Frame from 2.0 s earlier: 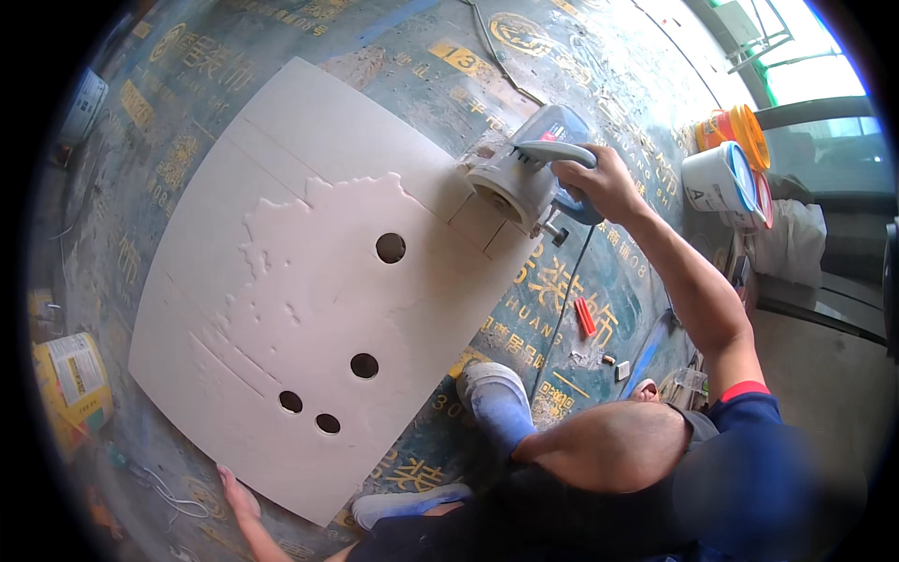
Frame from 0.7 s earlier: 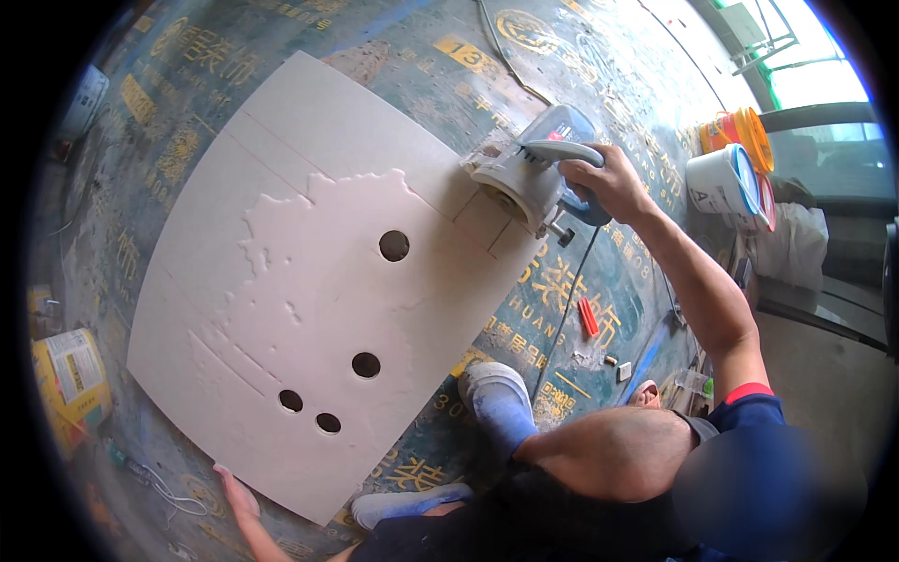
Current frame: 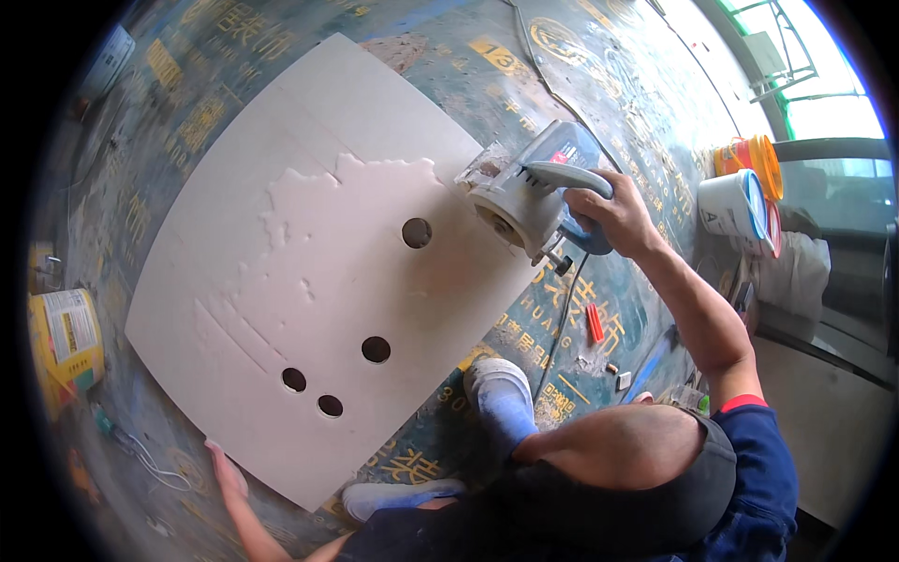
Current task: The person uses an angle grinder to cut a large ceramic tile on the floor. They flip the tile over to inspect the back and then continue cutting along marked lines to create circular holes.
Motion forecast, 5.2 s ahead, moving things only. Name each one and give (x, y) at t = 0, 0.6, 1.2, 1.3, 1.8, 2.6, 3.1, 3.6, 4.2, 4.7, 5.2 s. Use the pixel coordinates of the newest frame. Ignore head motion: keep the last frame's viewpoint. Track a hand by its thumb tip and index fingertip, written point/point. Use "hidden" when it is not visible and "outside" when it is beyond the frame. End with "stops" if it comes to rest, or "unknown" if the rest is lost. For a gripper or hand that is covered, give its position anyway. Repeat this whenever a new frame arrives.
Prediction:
gray-blue handheld tile cutter: (535, 194) (529, 198) (531, 199) (532, 200) (529, 200) (534, 202) (537, 206) (538, 204) (536, 204) (537, 203) (643, 229)
right hand: (572, 195)/(571, 202) (569, 195)/(567, 203) (568, 198)/(568, 206) (567, 198)/(568, 207) (562, 193)/(561, 201) (565, 200)/(567, 208) (567, 202)/(570, 212) (566, 202)/(570, 213) (561, 201)/(568, 214) (564, 201)/(566, 212) (672, 188)/(664, 200)

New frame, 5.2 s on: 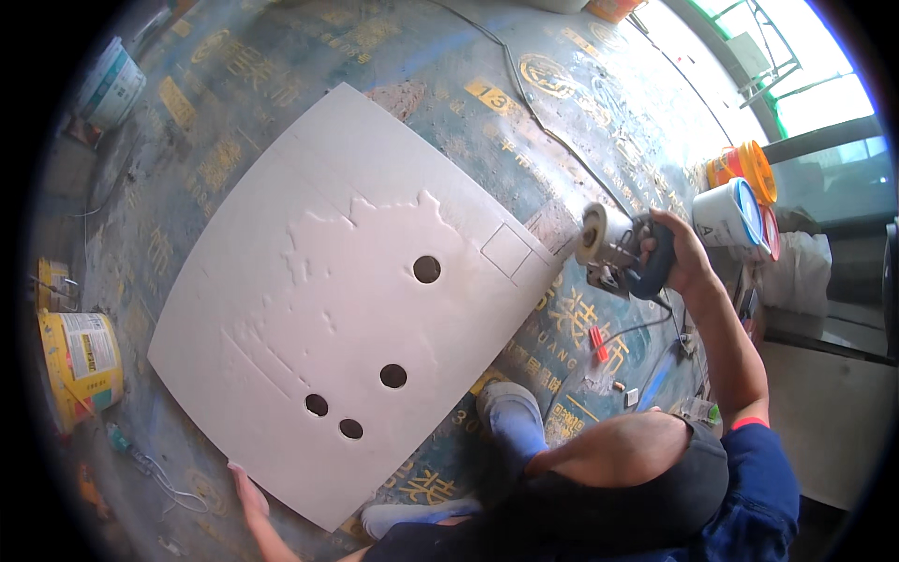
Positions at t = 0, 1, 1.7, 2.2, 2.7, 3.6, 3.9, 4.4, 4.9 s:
large ceramic tile with round holes: (351, 295) (351, 295) (324, 309) (335, 343) (325, 362) (210, 402) (132, 248) (115, 160) (115, 156)
gray-blue handheld tile cutter: (622, 253) (646, 300) (670, 313) stops
left hand: (226, 464)/(237, 452) (233, 470)/(243, 455) (268, 479)/(272, 469) (243, 498)/(255, 487) (209, 497)/(226, 500) (110, 500)/(133, 474) unknown
right hand: (656, 210)/(650, 222) (662, 248)/(663, 246) (489, 189)/(499, 205) (526, 204)/(538, 218) (549, 179)/(532, 171) (583, 133)/(554, 95) outside outside outside

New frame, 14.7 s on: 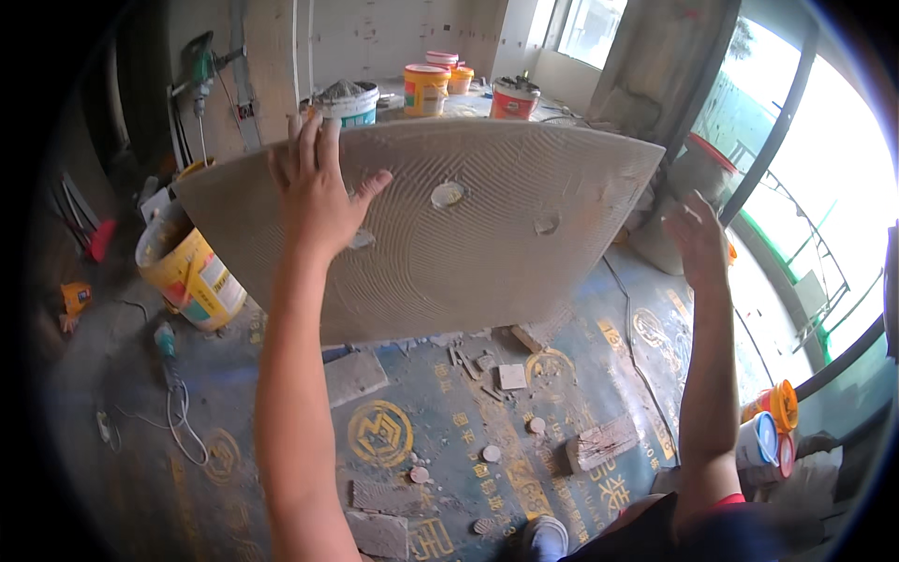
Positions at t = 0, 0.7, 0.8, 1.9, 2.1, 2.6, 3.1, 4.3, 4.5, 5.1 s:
large ceramic tile with round holes: (428, 228) (422, 243) (418, 244) (458, 275) (459, 382) (461, 435) (458, 431) (469, 429) (474, 417) (476, 414)
gray-blue handheld tile cutter: (667, 482) (667, 482) (667, 482) (667, 482) (667, 482) (667, 482) (667, 482) (667, 482) (692, 467) (651, 328)
left hand: (382, 168)/(332, 115) (203, 260)/(180, 255) (189, 275)/(176, 273) (169, 325)/(200, 324) (235, 412)/(260, 416) (279, 465)/(298, 477) (275, 463)/(299, 468) (273, 463)/(273, 481) (288, 466)/(286, 483) (284, 446)/(275, 457)
right hand: (690, 201)/(691, 188) (612, 243)/(606, 237) (612, 244)/(605, 237) (650, 270)/(639, 295) (603, 331)/(608, 355) (566, 378)/(577, 398) (559, 372)/(570, 392) (727, 492)/(705, 509) (720, 488)/(714, 493) (684, 364)/(679, 363)

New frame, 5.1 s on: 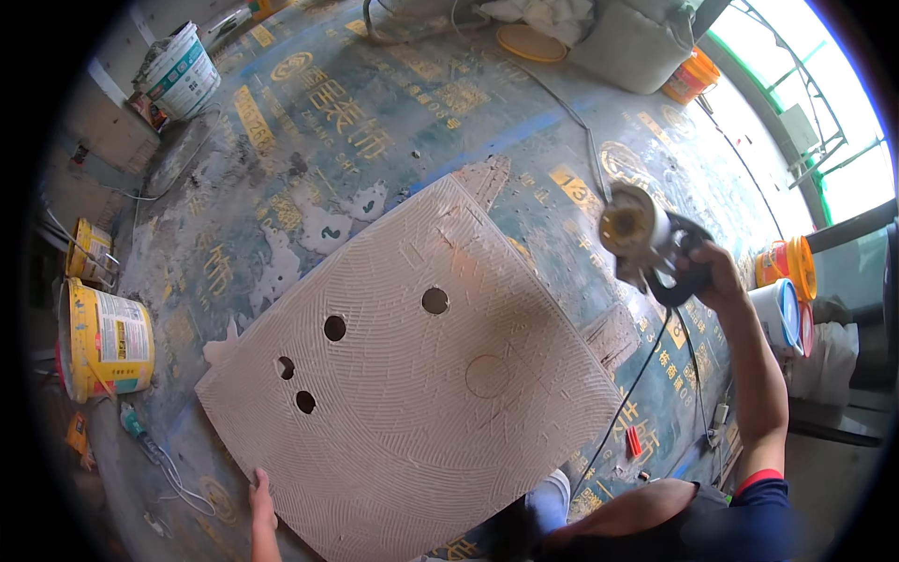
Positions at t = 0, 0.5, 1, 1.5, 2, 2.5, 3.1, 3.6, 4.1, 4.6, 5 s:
gray-blue handheld tile cutter: (649, 246) (581, 188) (574, 170) (509, 184) (505, 189) (501, 188) (497, 190) (480, 194) (459, 209) stops
right hand: (697, 245)/(688, 242) (637, 190)/(637, 201) (620, 175)/(618, 181) (555, 190)/(554, 191) (544, 194)/(548, 196) (538, 191)/(532, 190) (538, 194)/(535, 194) (525, 197)/(525, 193) (505, 209)/(506, 208) stops

